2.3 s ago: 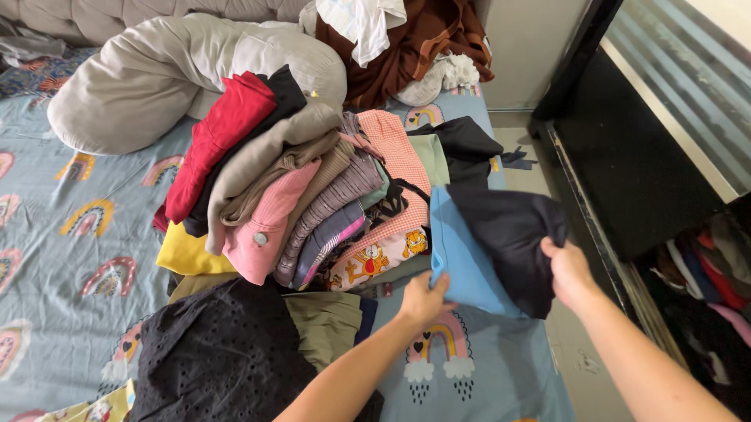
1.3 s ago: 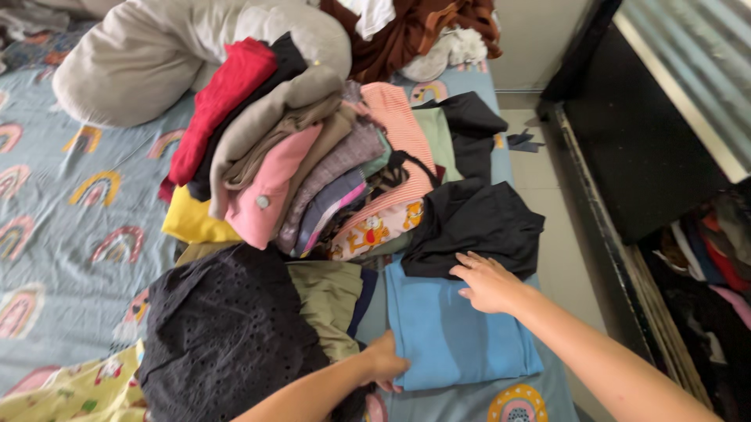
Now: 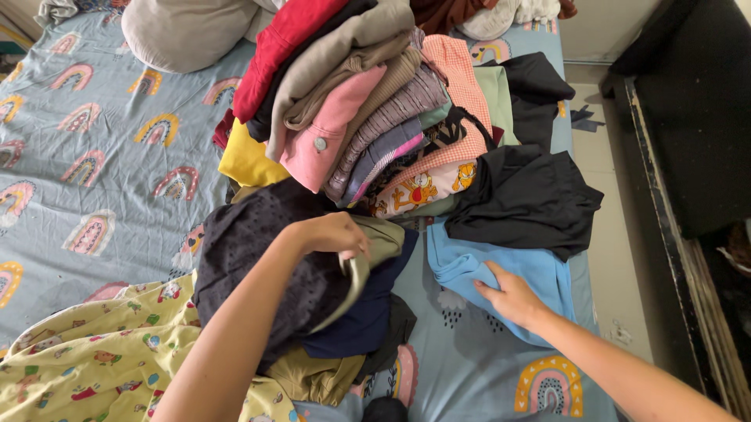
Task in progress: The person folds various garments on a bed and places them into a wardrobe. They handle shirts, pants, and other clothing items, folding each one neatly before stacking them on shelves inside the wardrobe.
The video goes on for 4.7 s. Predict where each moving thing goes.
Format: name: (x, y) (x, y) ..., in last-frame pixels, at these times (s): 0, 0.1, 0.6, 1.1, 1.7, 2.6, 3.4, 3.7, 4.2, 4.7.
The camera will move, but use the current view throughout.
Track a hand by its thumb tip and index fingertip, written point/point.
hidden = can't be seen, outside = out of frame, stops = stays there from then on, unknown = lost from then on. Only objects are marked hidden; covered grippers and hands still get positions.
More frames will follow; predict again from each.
light blue folded garment: (505, 281) (503, 279) (492, 294) (470, 366) stops
black eyelet garment: (252, 270) (252, 270) (252, 270) (252, 270) (252, 270) (252, 270) (252, 270) (252, 270) (252, 270) (278, 276)
sage green pleated pants: (366, 258) (375, 271) (371, 265) stops
red folded garment: (282, 47) (282, 47) (282, 47) (282, 47) (282, 47) (282, 47) (258, 51) (272, 49) (273, 57) (273, 57)
left hand: (349, 251)/(366, 253) (361, 241)/(371, 244) (328, 158)/(321, 128) (340, 148)/(310, 111) (323, 143)/(305, 118) (329, 142)/(312, 132) (239, 80)/(250, 73) (289, 85)/(290, 69) (299, 121)/(270, 71) (290, 138)/(256, 88)
right hand: (473, 282)/(474, 266) (477, 279)/(475, 269) (479, 274)/(468, 279) (467, 298)/(462, 286) (469, 298)/(463, 284) (325, 89)/(315, 50) (344, 124)/(338, 99) (349, 123)/(341, 96) (356, 176)/(353, 134) (299, 265)/(335, 228)

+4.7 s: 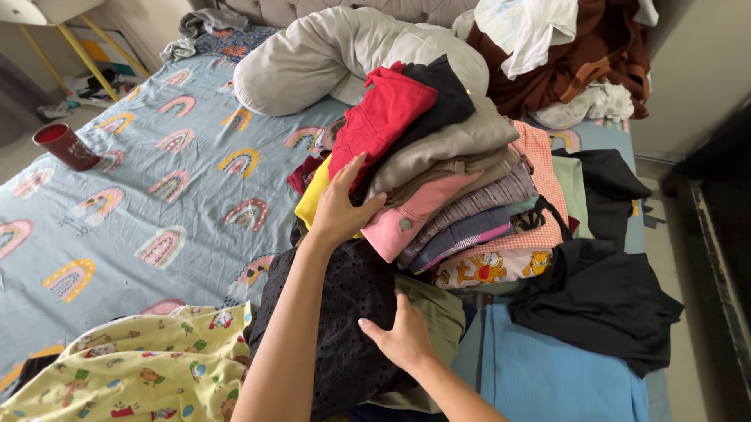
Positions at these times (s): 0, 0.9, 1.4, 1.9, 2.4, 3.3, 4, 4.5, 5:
black eyelet garment: (334, 328) (550, 313) (745, 313) (604, 344) (597, 351) (587, 381) outside stops
sage green pleated pants: (437, 322) (437, 322) (437, 322) (437, 322) (437, 322) (437, 322) (404, 327) (578, 374) (555, 371)
left hand: (384, 200)/(362, 152) (373, 225)/(368, 213) (576, 404)/outside (556, 335)/(515, 295) (552, 348)/(516, 321) (521, 353)/(480, 308) (472, 310)/(467, 282) outside outside
right hand: (361, 322)/(399, 289) (649, 307)/(619, 304) outside outside/(607, 414) (686, 414)/(661, 412) (653, 417)/(646, 413) (656, 349)/(587, 356) (656, 377)/(591, 363) (630, 358)/(640, 336)

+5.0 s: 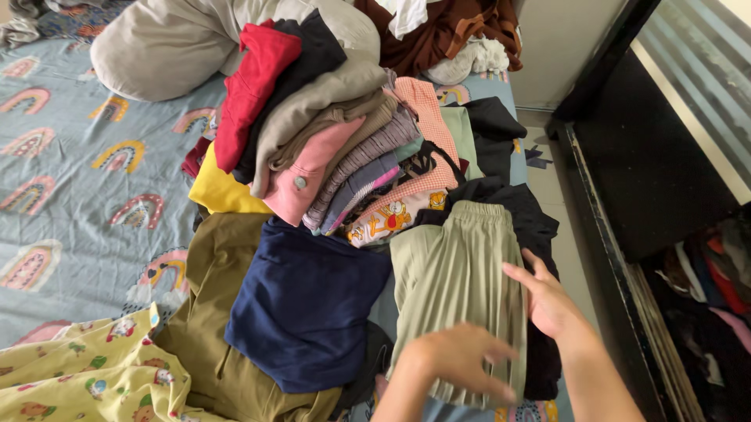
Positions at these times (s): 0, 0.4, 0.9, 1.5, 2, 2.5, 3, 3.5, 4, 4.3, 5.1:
sage green pleated pants: (458, 293) (473, 303) (460, 307) (462, 303) (461, 299) (482, 293) (501, 253) (501, 276) (485, 206) stops
olive brown trousers: (211, 316) (211, 316) (211, 316) (211, 316) (211, 316) (211, 316) (211, 316) (211, 316) (211, 316) (211, 316) (194, 290)
left hand: (508, 397)/(514, 361) (457, 291)/(430, 261) (439, 300)/(425, 288) (437, 315)/(405, 310) (432, 293)/(412, 289) (440, 277)/(431, 260) (434, 283)/(420, 252) (445, 319)/(428, 285) (325, 283)/(303, 257) (231, 279)/(191, 265) (255, 285)/(265, 272)
right hand: (508, 266)/(521, 250) (496, 252)/(505, 244) (488, 240)/(494, 224) (476, 265)/(520, 252) (480, 290)/(481, 284) (498, 269)/(496, 266) (536, 257)/(552, 251) (539, 283)/(558, 262) (407, 224)/(404, 215) (262, 255)/(255, 247) (226, 227)/(221, 216)

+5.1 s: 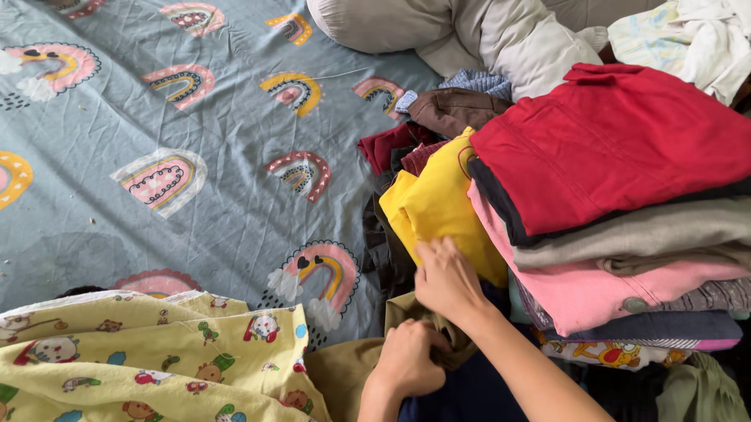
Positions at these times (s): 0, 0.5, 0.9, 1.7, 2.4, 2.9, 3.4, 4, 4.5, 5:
yellow lettered sweatshirt: (440, 209) (435, 219) (471, 210) (464, 216) (344, 160) (346, 272) (439, 297) outside outside outside
olive brown trousers: (381, 352) (410, 332) (389, 325) (376, 340) stops
left hand: (432, 368)/(447, 354) (431, 368)/(445, 358) (474, 301)/(433, 257) (446, 218)/(426, 218) (260, 203)/(261, 144) (268, 342)/(286, 264) (397, 397)/(389, 311) outside outside outside
right hand: (423, 269)/(419, 249) (456, 197)/(458, 178) (509, 191)/(533, 186) (651, 206)/(697, 133) (666, 184)/(718, 126) (548, 227)/(583, 150) (614, 245)/(564, 208) outside outside outside

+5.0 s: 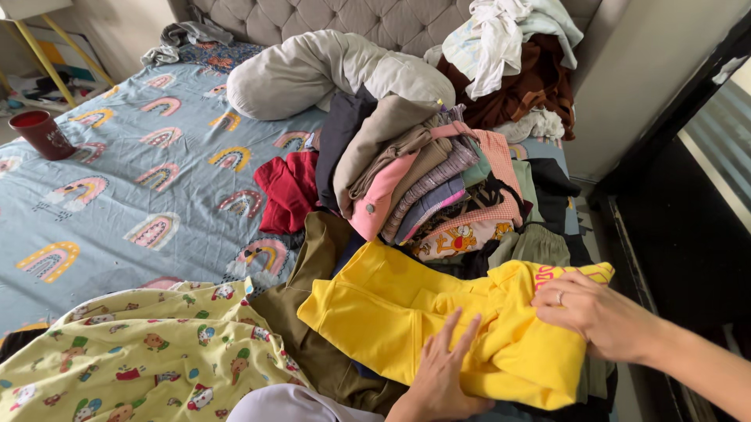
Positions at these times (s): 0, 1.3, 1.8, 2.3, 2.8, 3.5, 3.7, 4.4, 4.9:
yellow lettered sweatshirt: (464, 322) (383, 304) (382, 309) (386, 305) (482, 267) (553, 300) (560, 302) (563, 317) (565, 320)
left hand: (485, 408)/(474, 317) (346, 314)/(344, 309) (304, 323)/(286, 312) (321, 317)/(342, 322) (431, 285)/(422, 267) (494, 303)/(476, 295) (503, 300)/(484, 297) (508, 331)/(498, 322) (526, 331)/(522, 314)
right hand: (571, 335)/(537, 316) (421, 275)/(433, 273) (414, 282)/(437, 271) (412, 277)/(409, 279) (525, 235)/(514, 227) (592, 311)/(589, 324) (593, 297)/(587, 308) (604, 308)/(589, 317) (605, 314)/(587, 318)

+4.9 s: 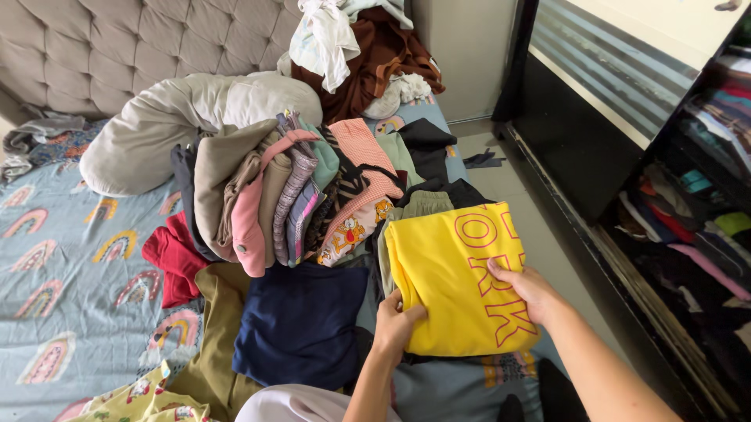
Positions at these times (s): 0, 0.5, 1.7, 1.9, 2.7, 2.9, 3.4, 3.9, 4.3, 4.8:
yellow lettered sweatshirt: (460, 281) (454, 262) (451, 250) (451, 251) (443, 260) (444, 258) (453, 260) (516, 224) (638, 156) (749, 49)
left hand: (424, 310)/(422, 293) (403, 270)/(382, 252) (364, 196)/(367, 175) (361, 189)/(363, 176) (384, 215)/(374, 192) (391, 270)/(377, 262) (400, 284)/(385, 293) (447, 232)/(442, 218) (579, 140)/(568, 139) (694, 6)/(664, 18)
right hand: (490, 261)/(485, 267) (483, 252)/(478, 255) (462, 211)/(479, 209) (461, 213)/(477, 211) (469, 223)/(480, 236) (478, 231)/(477, 249) (480, 224)/(468, 230) (573, 190)/(545, 193) (722, 128)/(679, 138) outside

